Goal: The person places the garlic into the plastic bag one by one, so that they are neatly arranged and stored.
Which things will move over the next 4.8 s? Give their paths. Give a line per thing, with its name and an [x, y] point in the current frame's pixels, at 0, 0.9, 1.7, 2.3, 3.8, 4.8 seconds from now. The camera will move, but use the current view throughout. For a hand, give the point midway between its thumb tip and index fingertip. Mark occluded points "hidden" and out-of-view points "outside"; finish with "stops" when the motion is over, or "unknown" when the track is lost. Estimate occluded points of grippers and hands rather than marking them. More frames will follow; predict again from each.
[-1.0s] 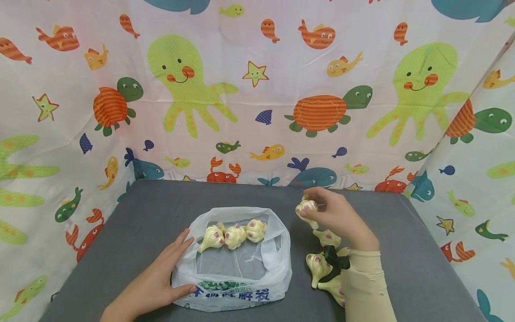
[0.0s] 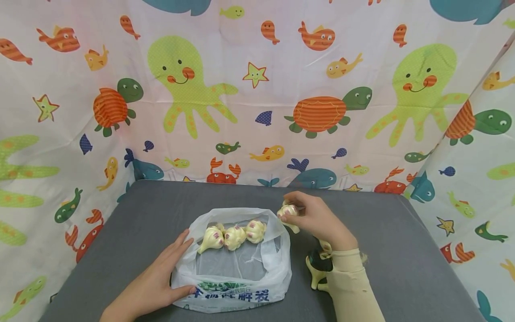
white garlic bulb with purple marks: [288, 215] [275, 220] [270, 222] [269, 225] [271, 229] [272, 229]
right hand: [284, 207] [270, 214] [265, 217] [263, 219] [267, 220] [273, 210]

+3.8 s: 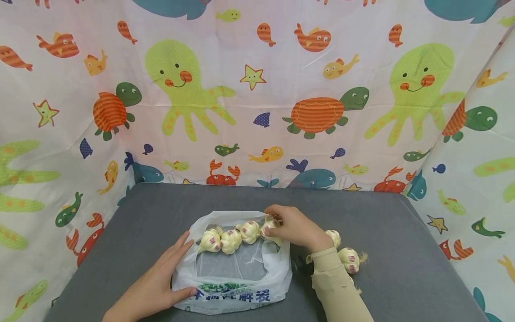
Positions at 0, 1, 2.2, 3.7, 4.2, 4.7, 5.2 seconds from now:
white garlic bulb with purple marks: [332, 238] [332, 238] [332, 238] [325, 239] [326, 238] [325, 232] [322, 226]
right hand: [266, 221] [273, 211] [308, 215] [321, 232] [322, 231] [322, 225] [319, 218]

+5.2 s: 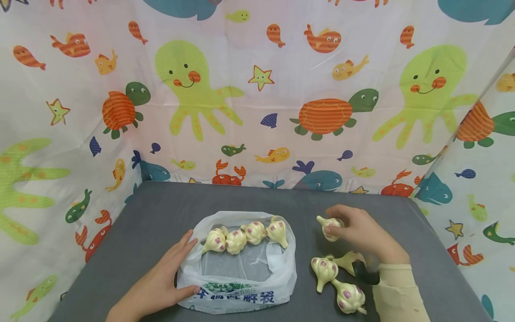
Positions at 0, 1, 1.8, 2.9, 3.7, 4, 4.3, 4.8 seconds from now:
white garlic bulb with purple marks: [332, 229] [314, 221] [296, 221] [272, 221] [255, 223] [251, 224] [244, 227] [233, 236]
right hand: [325, 220] [309, 215] [290, 217] [266, 217] [251, 220] [247, 220] [241, 224] [228, 235]

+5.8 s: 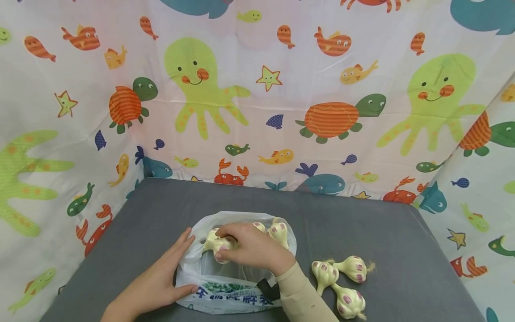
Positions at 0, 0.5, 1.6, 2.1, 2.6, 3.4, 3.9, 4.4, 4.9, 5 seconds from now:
white garlic bulb with purple marks: [222, 250] [219, 254] [214, 260] [211, 264] stops
right hand: [218, 246] [215, 251] [210, 257] [207, 263] [205, 265] [207, 262] [209, 258] [215, 254] [231, 251] [237, 252]

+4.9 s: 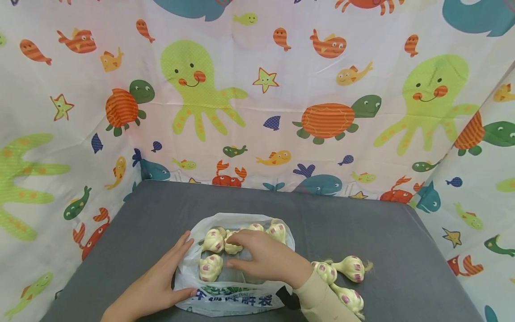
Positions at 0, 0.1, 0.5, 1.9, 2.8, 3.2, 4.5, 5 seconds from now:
white garlic bulb with purple marks: [325, 272] [325, 272] [325, 272] [325, 272] [326, 277] [325, 277] [317, 261] [307, 254]
right hand: [229, 253] [235, 253] [252, 256] [304, 269] [319, 276] [319, 276] [312, 260] [304, 254]

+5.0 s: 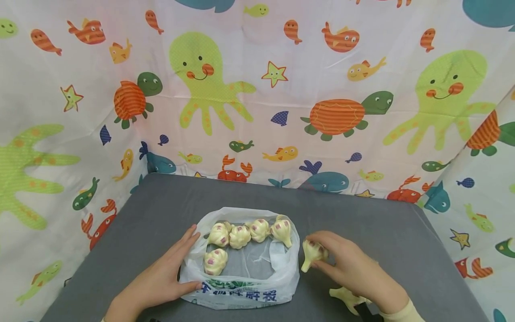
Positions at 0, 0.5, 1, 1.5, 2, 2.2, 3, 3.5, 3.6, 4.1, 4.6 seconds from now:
white garlic bulb with purple marks: [314, 251] [303, 246] [290, 242] [277, 240] [267, 240] [262, 240] [244, 248] [237, 253] [236, 254] [233, 257] [233, 258]
right hand: [309, 251] [300, 248] [287, 244] [273, 241] [263, 241] [258, 242] [241, 249] [234, 255] [233, 255] [230, 257] [229, 257]

